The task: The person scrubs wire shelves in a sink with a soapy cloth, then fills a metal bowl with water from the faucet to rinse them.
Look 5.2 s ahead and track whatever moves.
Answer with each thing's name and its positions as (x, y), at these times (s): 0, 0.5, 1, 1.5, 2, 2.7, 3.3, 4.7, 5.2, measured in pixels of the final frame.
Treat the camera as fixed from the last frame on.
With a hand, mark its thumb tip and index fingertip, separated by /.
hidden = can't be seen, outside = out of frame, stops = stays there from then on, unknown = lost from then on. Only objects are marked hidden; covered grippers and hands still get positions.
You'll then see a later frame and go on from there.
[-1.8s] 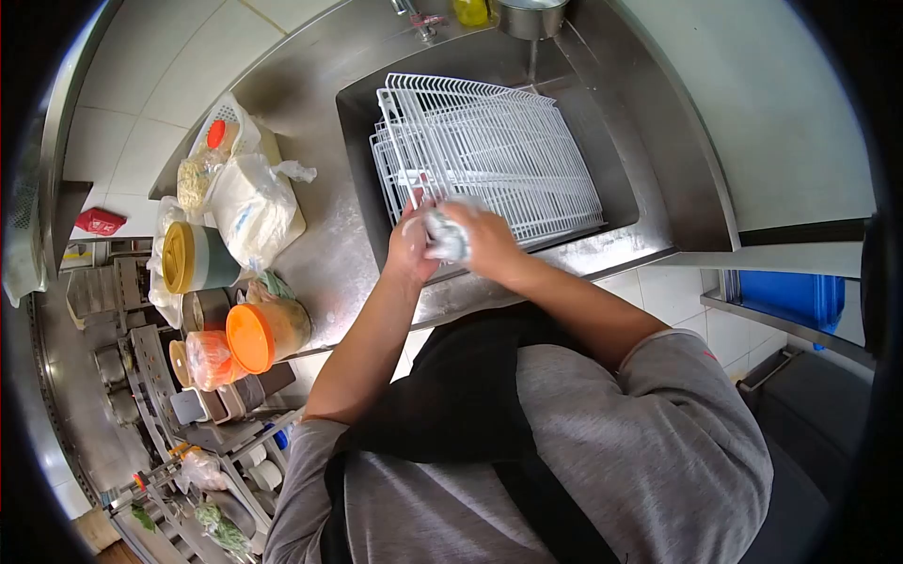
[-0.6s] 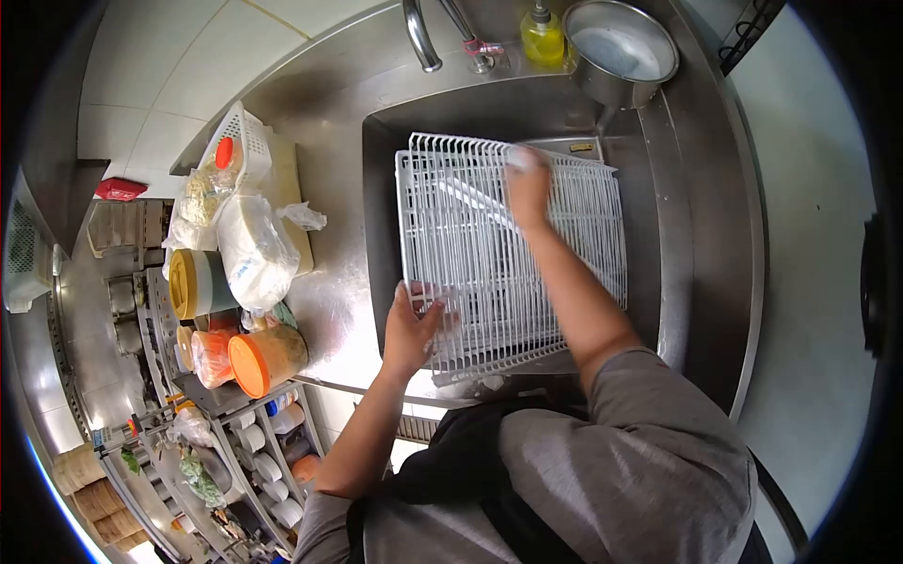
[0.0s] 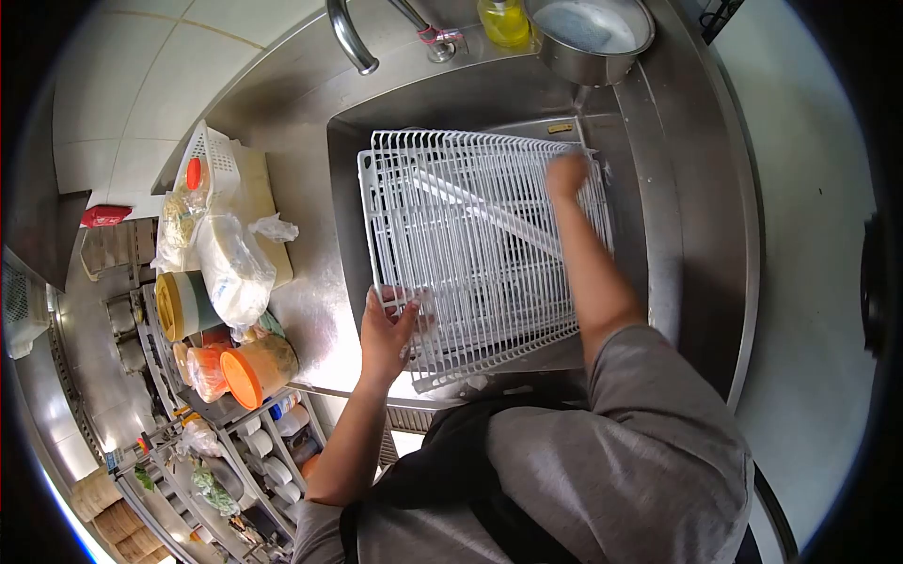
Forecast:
soapy cloth: (570, 159) (557, 204) (582, 15) (406, 227) (427, 128) (255, 371) outside (281, 389) (370, 362)
white wire shelf: (484, 251) (484, 256) (476, 253) (480, 242) (445, 316) (397, 427) (438, 397) (366, 327) (346, 302)
left hand: (414, 303)/(403, 296) (392, 295)/(401, 295) (403, 304)/(394, 259) (378, 209)/(403, 203) (348, 315)/(353, 263) (272, 418)/(232, 384) (324, 386)/(320, 384) (256, 407)/(256, 376) (248, 410)/(250, 375)
right hand: (554, 161)/(562, 158) (544, 201)/(551, 210) (590, 43)/(597, 28) (398, 249)/(386, 209) (399, 174)/(429, 100) (271, 379)/(257, 384) unknown

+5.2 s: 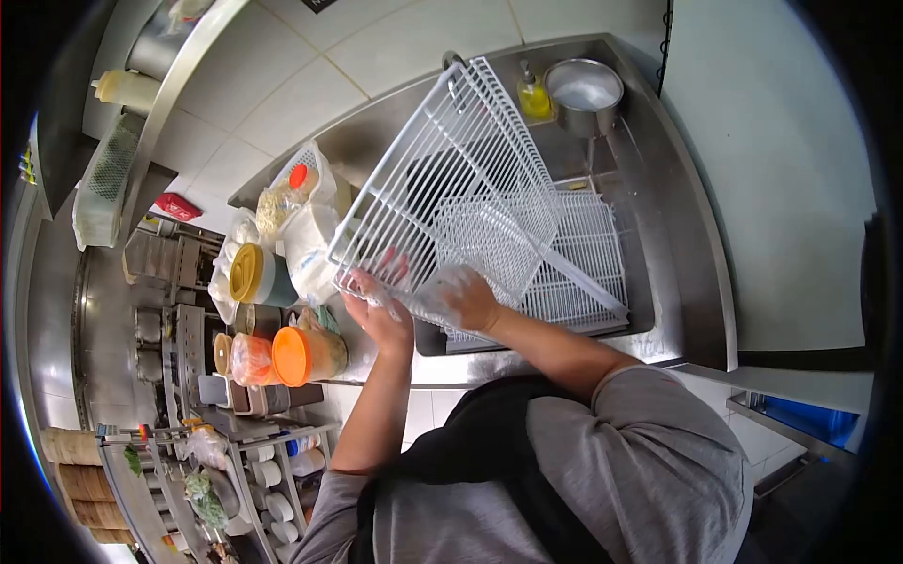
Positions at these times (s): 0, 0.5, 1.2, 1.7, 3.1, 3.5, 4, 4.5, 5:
soapy cloth: (443, 292) (489, 252) (520, 309) (526, 89) (471, 331) (582, 73) (564, 84) (436, 181) (421, 286)
white wire shelf: (454, 200) (450, 214) (460, 215) (471, 206) (456, 264) (464, 246) (476, 224) (488, 230) (484, 243)
left hand: (355, 274)/(360, 261) (355, 285)/(361, 276) (355, 289)/(362, 281) (359, 295)/(365, 291) (370, 258)/(376, 244) (387, 266)/(379, 247) (404, 237)/(399, 218) (414, 222)/(411, 204) (391, 230)/(412, 218)
right hand: (454, 264)/(448, 255) (482, 258)/(484, 250) (526, 311)/(515, 303) (519, 79)/(520, 85) (476, 340)/(465, 335) (577, 77)/(584, 74) (547, 83)/(553, 79) (437, 183)/(433, 162) (424, 289)/(411, 275)

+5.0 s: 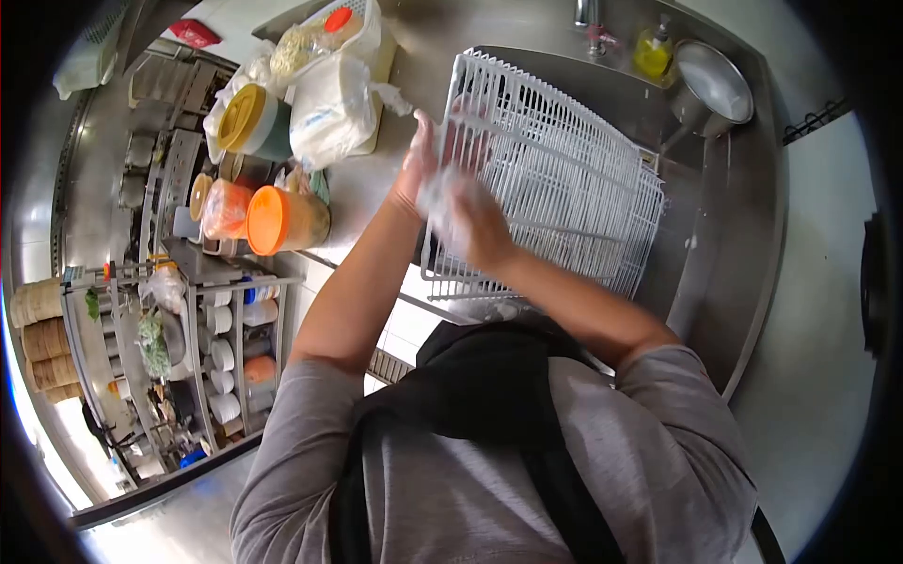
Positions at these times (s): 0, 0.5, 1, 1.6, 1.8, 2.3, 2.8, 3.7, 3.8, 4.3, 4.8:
soapy cloth: (443, 204) (499, 291) (615, 229) (627, 160) (507, 70) (652, 181) (605, 282) (549, 279) (527, 289) (774, 276) hidden
white wire shelf: (536, 183) (537, 187) (549, 189) (549, 176) (558, 175) (558, 164) (556, 179) (576, 197) (582, 203) (703, 216) (719, 199)
left hand: (430, 121)/(462, 114) (478, 139)/(483, 104) (467, 142)/(465, 112) (475, 140)/(465, 115) (477, 136)/(466, 112) (478, 131)/(465, 105) (476, 133)/(486, 131) (520, 166)/(531, 148) (533, 167)/(542, 146) (681, 170)/(651, 86) outside
right hand: (444, 208)/(435, 188) (495, 298)/(484, 293) (596, 208)/(592, 204) (615, 158)/(616, 149) (528, 77)/(521, 59) (647, 189)/(652, 179) (596, 277)/(601, 277) (534, 286)/(553, 257) (508, 305)/(533, 267) (751, 269)/(797, 253) unknown

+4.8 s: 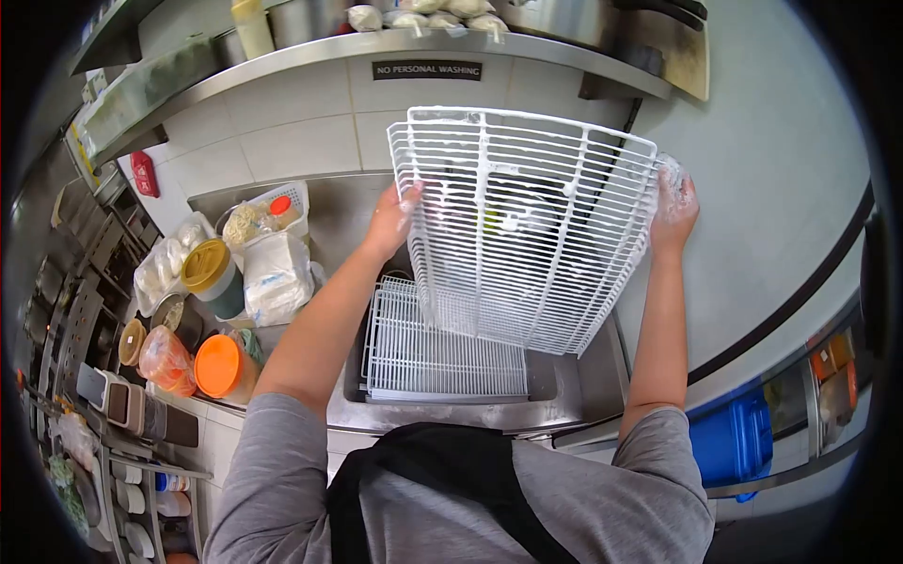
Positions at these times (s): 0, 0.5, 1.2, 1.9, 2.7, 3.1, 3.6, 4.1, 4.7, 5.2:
soapy cloth: (670, 186) (428, 126) (535, 153) (360, 240) (564, 269) (448, 336) (514, 362) (563, 375) (525, 383) (534, 389)
white wire shelf: (519, 233) (460, 230) (411, 209) (408, 168) (421, 187) (353, 220) (354, 323) (425, 361) (402, 366) (433, 353)
left hand: (416, 181)/(426, 184) (371, 185)/(388, 196) (297, 177)/(316, 178) (257, 146)/(279, 145) (215, 168)/(253, 168) (192, 237)/(221, 228) (273, 366)/(263, 357) (352, 395)/(348, 385) (342, 425)/(350, 427) (296, 356)/(299, 351)
right hand: (661, 171)/(662, 163) (427, 139)/(422, 88) (529, 151)/(545, 139) (348, 253)/(333, 219) (557, 255)/(576, 255) (456, 298)/(440, 302) (502, 341)/(492, 337) (553, 355)/(541, 354) (517, 363)/(509, 357) (531, 367)/(525, 359)

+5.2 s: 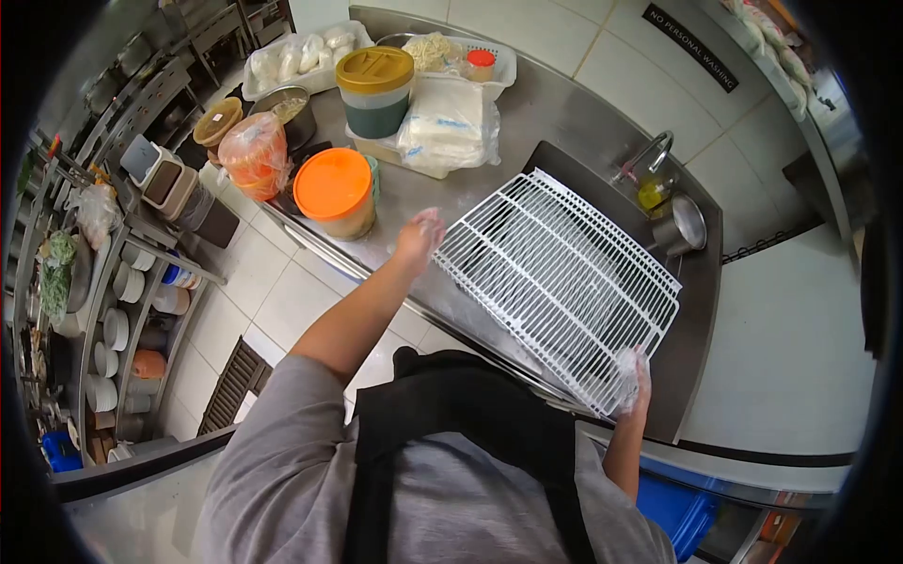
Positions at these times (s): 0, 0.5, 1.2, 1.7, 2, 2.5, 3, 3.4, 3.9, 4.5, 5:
soapy cloth: (626, 378) (630, 363) (603, 322) (632, 370) (658, 364) (647, 256) (641, 214) (639, 229) (641, 240) (541, 291) (524, 299)
white wire shelf: (562, 289) (570, 266) (573, 232) (588, 279) (619, 284) (629, 233) (632, 213) (635, 221) (634, 227) (644, 232) (644, 232)
white wire shelf: (539, 279) (539, 279) (539, 279) (539, 279) (550, 276) (545, 281) (545, 281) (549, 275) (543, 274) (539, 259) (530, 245)
left hand: (433, 216)/(436, 212) (429, 164)/(437, 155) (428, 163)/(435, 151) (459, 243)/(465, 243) (505, 269)/(495, 258) (492, 268)/(484, 252) (502, 266)/(492, 266) (509, 255)/(500, 261) (502, 246)/(501, 251) (510, 225)/(511, 232) (501, 202)/(503, 212)
right hand: (639, 359)/(633, 347) (644, 342)/(639, 332) (617, 308)/(612, 297) (648, 357)/(643, 344) (671, 347)/(663, 337) (661, 244)/(650, 236) (653, 197)/(645, 199) (654, 210)/(642, 212) (658, 217)/(642, 220) (531, 301)/(538, 287) (516, 311)/(516, 296)

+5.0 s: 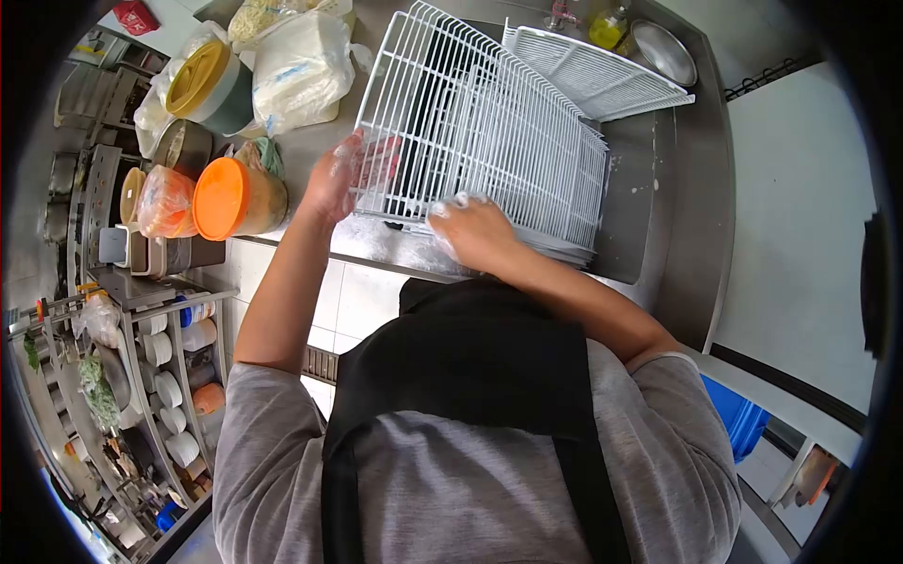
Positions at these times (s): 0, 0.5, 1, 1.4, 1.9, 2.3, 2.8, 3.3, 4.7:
soapy cloth: (449, 221) (475, 228) (483, 227) (481, 228) (492, 213) (505, 182) (664, 54) (651, 60) outside
white wire shelf: (473, 137) (412, 114) (373, 92) (323, 80) (223, 48) (175, 42) outside outside (286, 182)
left hand: (359, 130)/(377, 135) (260, 103)/(279, 100) (156, 98)/(181, 91) (89, 116)/(115, 102) unknown
right hand: (442, 240)/(438, 222) (465, 249)/(459, 227) (472, 250)/(466, 228) (475, 248)/(468, 226) (485, 228)/(482, 207) (493, 188)/(501, 167) (661, 44)/(668, 44) (656, 48)/(656, 48) unknown

